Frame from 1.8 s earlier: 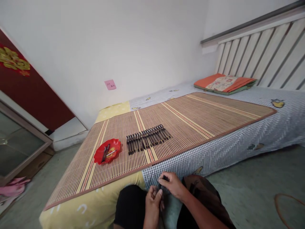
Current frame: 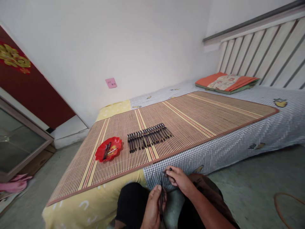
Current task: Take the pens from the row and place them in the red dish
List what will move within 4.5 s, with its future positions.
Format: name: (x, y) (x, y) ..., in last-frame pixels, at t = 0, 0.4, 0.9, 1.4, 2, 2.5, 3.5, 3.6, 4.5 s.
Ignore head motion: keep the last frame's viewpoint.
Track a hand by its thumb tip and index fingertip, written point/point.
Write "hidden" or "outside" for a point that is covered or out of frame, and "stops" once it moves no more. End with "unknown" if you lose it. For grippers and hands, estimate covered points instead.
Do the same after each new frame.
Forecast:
black pen: (163, 186) (166, 180) (166, 185) (167, 180) (166, 181) (166, 183) (177, 150) (179, 138) (171, 128)
left hand: (161, 186)/(161, 190) (164, 187)/(164, 194) (165, 187)/(165, 191) (167, 189)/(164, 192) (165, 189)/(166, 192) (163, 184)/(165, 186) (169, 186)/(170, 179) (176, 182)/(179, 181) (182, 175)/(182, 175)
right hand: (165, 171)/(166, 174) (167, 165)/(170, 168) (164, 172)/(167, 175) (168, 167)/(168, 170) (165, 171)/(164, 175) (162, 171)/(163, 177) (178, 138)/(178, 141) (177, 129)/(181, 133) (169, 127)/(171, 128)

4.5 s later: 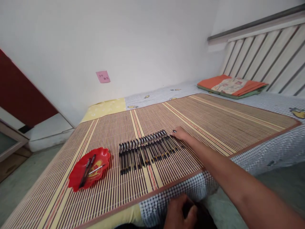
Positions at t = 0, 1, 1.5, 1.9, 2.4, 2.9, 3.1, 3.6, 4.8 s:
black pen cap: hidden hidden hidden (181, 141) (186, 154) (171, 185) (168, 183) (170, 177) (167, 131)
left hand: (194, 209)/(192, 208) (194, 206)/(194, 209) (195, 208)/(195, 211) (194, 207)/(195, 212) (187, 196)/(191, 201) (173, 190)/(176, 184) (172, 188)/(172, 188) (174, 187)/(170, 188) (180, 196)/(179, 199)
right hand: (171, 134)/(173, 136) (179, 141)/(181, 144) (179, 143)/(179, 144) (179, 143)/(176, 142) (183, 144)/(178, 146) (174, 175)/(167, 173) (172, 181)/(171, 176) (172, 177)/(172, 175) (167, 131)/(170, 131)

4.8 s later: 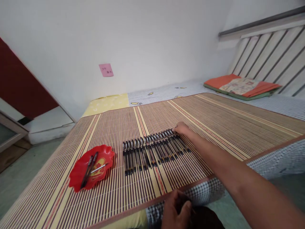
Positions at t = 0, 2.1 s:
black pen cap: (174, 130) (176, 145)
left hand: (190, 202)/(187, 204) outside

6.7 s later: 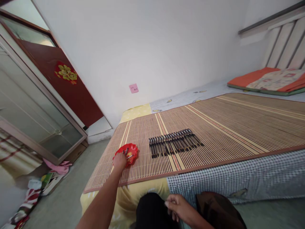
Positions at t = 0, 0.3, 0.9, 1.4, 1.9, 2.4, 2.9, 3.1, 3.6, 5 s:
black pen: (126, 152) (130, 149) (175, 193) (177, 198) (175, 199) (175, 198) (176, 203) (176, 207) (176, 209) (184, 193)
left hand: (125, 155)/(125, 156) (131, 156)/(130, 158) (178, 200)/(174, 204) (180, 201)/(177, 204) (179, 201)/(174, 203) (178, 200)/(176, 205) (179, 200)/(177, 207) (176, 199)/(179, 208) (178, 201)/(180, 206) (184, 202)/(180, 206)
right hand: (163, 203)/(167, 206) (163, 199)/(167, 204) (172, 184)/(174, 189) (183, 176)/(181, 178) (172, 189)/(176, 192) (174, 188)/(177, 192) (174, 189)/(176, 193) (174, 189)/(174, 193) (175, 188)/(174, 191) (187, 175)/(186, 177)

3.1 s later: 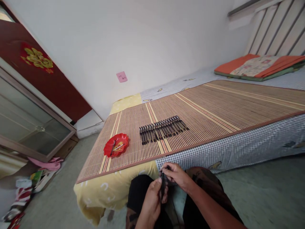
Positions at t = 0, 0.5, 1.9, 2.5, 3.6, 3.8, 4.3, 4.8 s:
black pen: (163, 183) (163, 185) (170, 171) (169, 170) (173, 173) (172, 174) (160, 166) (140, 136)
left hand: (163, 177)/(166, 184) (164, 178)/(166, 182) (170, 178)/(167, 182) (166, 178)/(165, 184) (137, 136)/(136, 136) (137, 136)/(136, 135) (139, 141)/(140, 137) (140, 143)/(140, 138)
right hand: (161, 169)/(162, 172) (162, 168)/(162, 171) (173, 156)/(172, 158) (171, 157)/(170, 159) (172, 158)/(170, 162) (171, 159)/(169, 163) (158, 154)/(159, 157) (141, 131)/(141, 130)

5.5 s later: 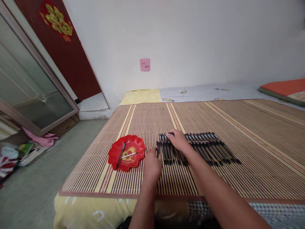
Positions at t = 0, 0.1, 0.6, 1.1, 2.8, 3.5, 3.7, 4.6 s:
left hand: (158, 156)/(158, 149) (159, 156)/(159, 150) (160, 150)/(161, 148) (170, 151)/(164, 149) (137, 141)/(139, 140) (138, 141)/(139, 140) (138, 141)/(139, 140) (108, 146)/(112, 144)
right hand: (166, 134)/(166, 137) (170, 134)/(168, 137) (171, 138)/(169, 137) (166, 140)/(166, 140) (156, 133)/(156, 135) (158, 134)/(157, 136) (158, 134)/(157, 136) (154, 181)/(153, 184)

